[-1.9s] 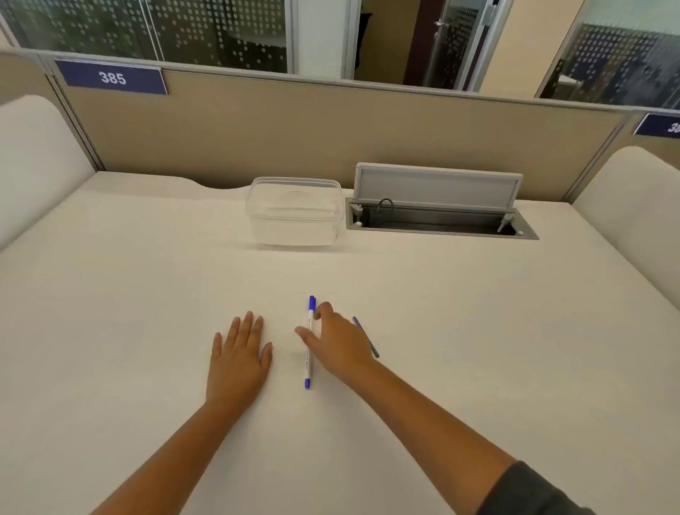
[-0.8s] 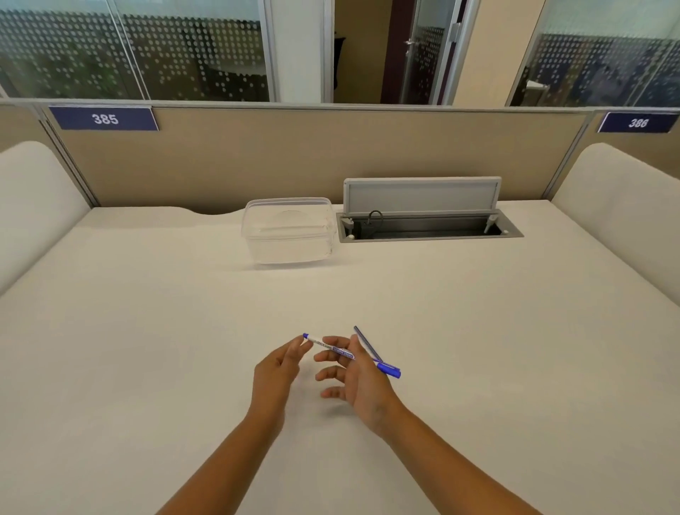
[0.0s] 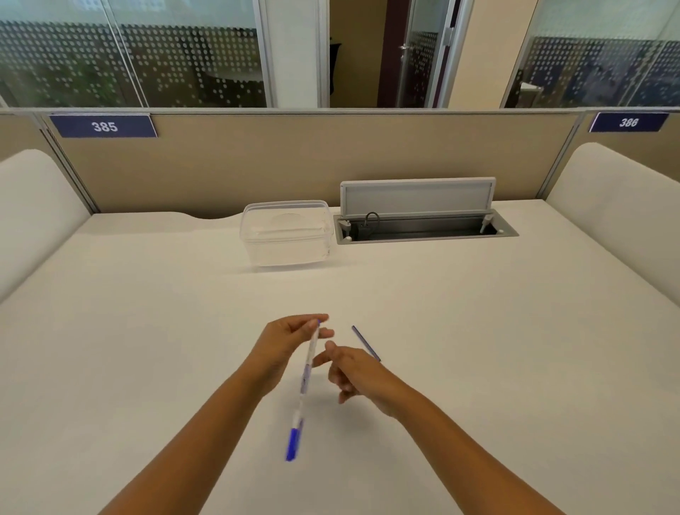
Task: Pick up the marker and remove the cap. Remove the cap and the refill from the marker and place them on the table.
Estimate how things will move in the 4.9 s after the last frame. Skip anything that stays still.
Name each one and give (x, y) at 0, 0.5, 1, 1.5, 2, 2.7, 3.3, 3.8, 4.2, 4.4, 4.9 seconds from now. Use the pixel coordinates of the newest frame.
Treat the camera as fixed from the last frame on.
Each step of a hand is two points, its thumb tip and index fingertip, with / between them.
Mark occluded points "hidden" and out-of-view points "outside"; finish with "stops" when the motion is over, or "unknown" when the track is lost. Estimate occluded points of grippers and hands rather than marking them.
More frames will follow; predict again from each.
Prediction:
white marker with blue top: (304, 387) (344, 366) (345, 360) (347, 364) (353, 341) (356, 319) (360, 360) stops
left hand: (318, 317)/(330, 314) (321, 303)/(343, 301) (315, 309)/(334, 319) (317, 285)/(326, 309) (300, 302)/(323, 310) (299, 324)/(314, 321) (313, 365)/(317, 383) (310, 368)/(321, 389) (316, 381)/(322, 390) (316, 377)/(320, 390) (322, 375)/(324, 390)
right hand: (323, 340)/(310, 364) (331, 328)/(336, 361) (327, 339)/(328, 367) (329, 313)/(344, 354) (325, 326)/(331, 322) (375, 308)/(372, 314) (358, 353)/(352, 353) (361, 358)/(355, 353) (361, 357)/(357, 354) (357, 355)/(353, 359) (363, 356)/(361, 352)

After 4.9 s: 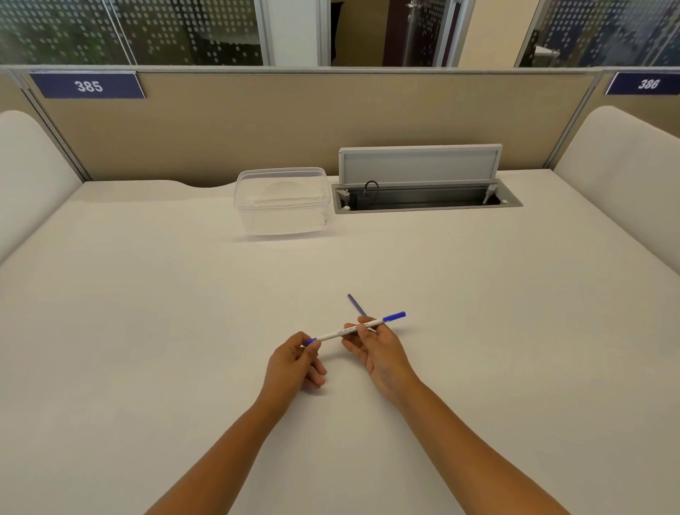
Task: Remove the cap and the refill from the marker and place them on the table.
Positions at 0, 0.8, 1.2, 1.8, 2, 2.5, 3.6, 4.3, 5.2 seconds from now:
white marker with blue top: (356, 328) (358, 328) (357, 328) (357, 329) (356, 328) (356, 330) (360, 328) (361, 317) (366, 304)
left hand: (316, 340)/(318, 355) (315, 334)/(321, 369) (319, 349)/(320, 359) (308, 336)/(317, 358) (316, 351)/(317, 358) (318, 344)/(319, 367) (321, 348)/(316, 361) (323, 335)/(330, 360) (334, 323)/(331, 351)
right hand: (358, 323)/(356, 319) (361, 319)/(357, 320) (359, 318)/(357, 318) (359, 320)/(356, 318) (358, 319)/(355, 318) (357, 321)/(355, 322) (359, 322)/(356, 321) (362, 308)/(357, 309) (367, 294)/(362, 294)

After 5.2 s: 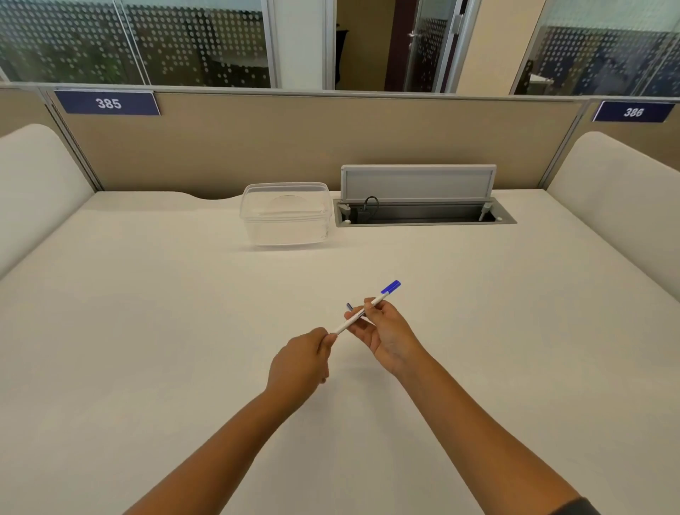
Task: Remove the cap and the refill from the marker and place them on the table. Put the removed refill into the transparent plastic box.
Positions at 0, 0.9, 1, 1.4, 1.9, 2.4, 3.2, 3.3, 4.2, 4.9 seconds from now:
white marker with blue top: (364, 311) (393, 314) (391, 316) (373, 316) (342, 309) (335, 261) (402, 307) (395, 317) (398, 318) (410, 309)
dark blue ink refill: hidden hidden hidden hidden (332, 362) (320, 351) (320, 351) (320, 351) (291, 214) (281, 212)
left hand: (333, 328)/(330, 355) (273, 359)/(266, 359) (270, 363)/(265, 359) (272, 351)/(258, 333) (274, 353)/(261, 340) (275, 351)/(262, 338) (319, 384)/(309, 324) (324, 384)/(315, 317) (307, 226)/(275, 180) (302, 198)/(262, 172)
right hand: (366, 302)/(361, 302) (393, 308)/(390, 307) (389, 309)/(386, 308) (371, 311)/(367, 307) (339, 308)/(335, 300) (329, 264)/(326, 255) (398, 305)/(395, 303) (392, 312)/(389, 310) (398, 314)/(393, 307) (407, 321)/(401, 310)

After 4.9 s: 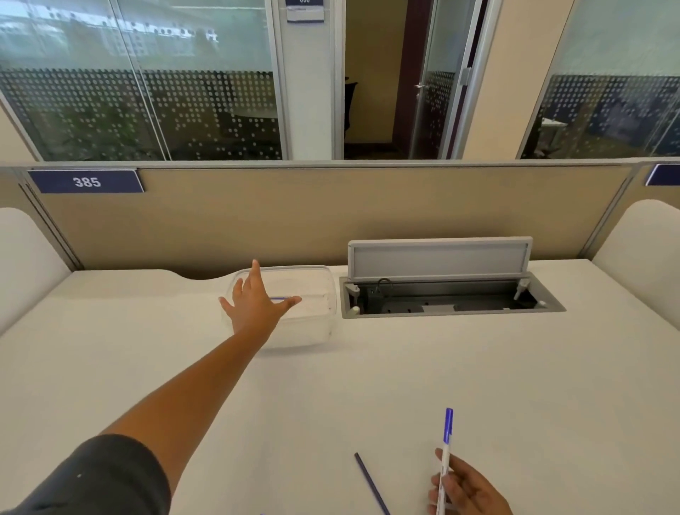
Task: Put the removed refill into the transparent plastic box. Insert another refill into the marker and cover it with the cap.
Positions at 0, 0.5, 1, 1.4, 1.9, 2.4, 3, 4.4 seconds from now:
white marker with blue top: (444, 467) (435, 476) (443, 481) (444, 475) (457, 480) (458, 480) (467, 485) (423, 499)
dark blue ink refill: (372, 484) (372, 484) (360, 503) (355, 501) (373, 513) (373, 506) (393, 498) hidden
left hand: (299, 295)/(251, 262) (342, 448)/(338, 380) (350, 495)/(356, 461) (344, 489)/(336, 479) (363, 513)/(355, 503) (363, 504)/(355, 497) (392, 495)/(384, 472) outside
right hand: (440, 486)/(432, 471) (434, 472)/(430, 459) (441, 478)/(437, 460) (445, 474)/(443, 459) (457, 475)/(454, 473) (458, 478)/(456, 473) (465, 481)/(460, 480) (424, 492)/(422, 492)

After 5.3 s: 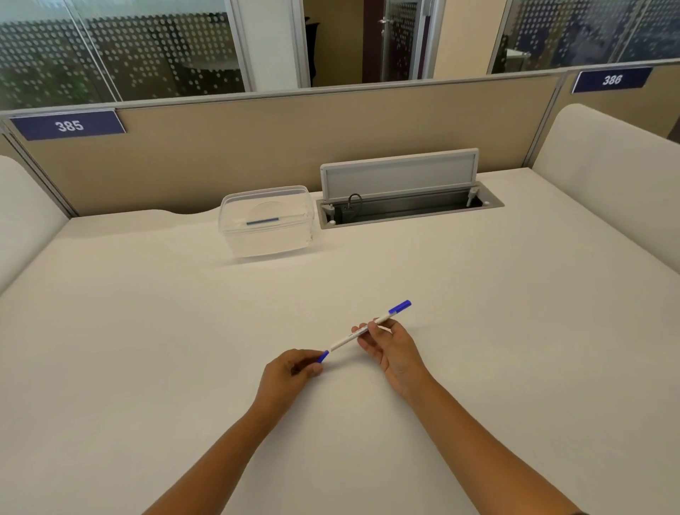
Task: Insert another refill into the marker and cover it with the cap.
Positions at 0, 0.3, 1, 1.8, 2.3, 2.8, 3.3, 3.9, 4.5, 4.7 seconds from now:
small blue end cap: (321, 358) (320, 359) (321, 364) (316, 358) (316, 358) (316, 360) (316, 360) (312, 354) (310, 342) (310, 338)
left hand: (319, 365)/(326, 355) (316, 369)/(324, 357) (312, 364)/(320, 361) (308, 361)/(314, 357) (308, 362)/(317, 356) (307, 363)/(315, 359) (305, 362)/(316, 359) (302, 356)/(315, 351) (308, 348)/(317, 342) (299, 326)/(309, 344)
right hand: (369, 322)/(370, 320) (364, 322)/(365, 321) (362, 326)/(365, 323) (364, 327)/(364, 321) (363, 326)/(366, 322) (360, 327)/(366, 325) (363, 327)/(367, 323) (360, 330)/(359, 330) (353, 320)/(357, 317) (364, 311)/(367, 311)

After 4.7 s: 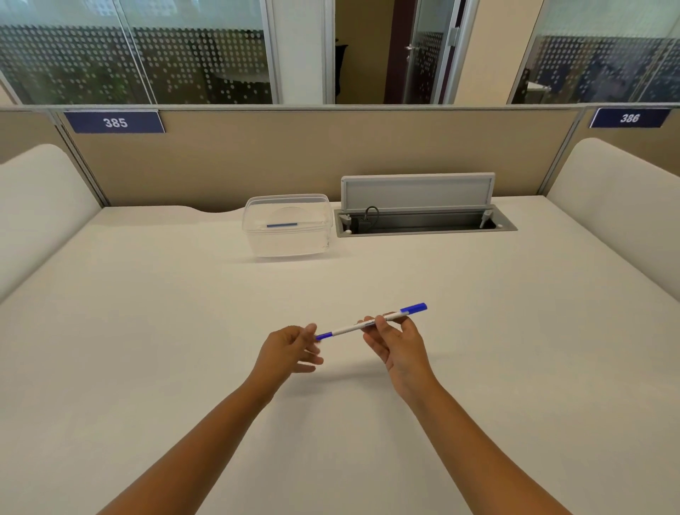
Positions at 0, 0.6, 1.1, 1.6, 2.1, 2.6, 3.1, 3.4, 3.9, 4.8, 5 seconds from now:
white marker with blue top: (374, 322) (369, 323) (366, 326) (366, 325) (366, 324) (366, 324) (365, 325) (367, 324) (353, 328) (339, 327) (329, 338)
small blue end cap: (323, 336) (321, 338) (320, 340) (320, 342) (320, 337) (321, 337) (318, 336) (320, 332) (317, 306) (310, 287) (309, 283)
left hand: (313, 323)/(321, 341) (323, 336)/(322, 348) (322, 332)/(321, 357) (320, 342)/(321, 348) (318, 327)/(321, 342) (319, 326)/(320, 344) (314, 322)/(320, 346) (315, 321)/(319, 341) (309, 291)/(335, 307) (304, 273)/(314, 282) (303, 267)/(321, 279)
right hand: (376, 315)/(379, 316) (369, 318)/(370, 318) (366, 319)/(368, 320) (367, 319)/(367, 319) (366, 317)/(365, 317) (366, 319)/(366, 318) (366, 319)/(365, 318) (368, 317)/(369, 318) (343, 317)/(336, 324) (331, 320)/(328, 330) (327, 318)/(315, 336)

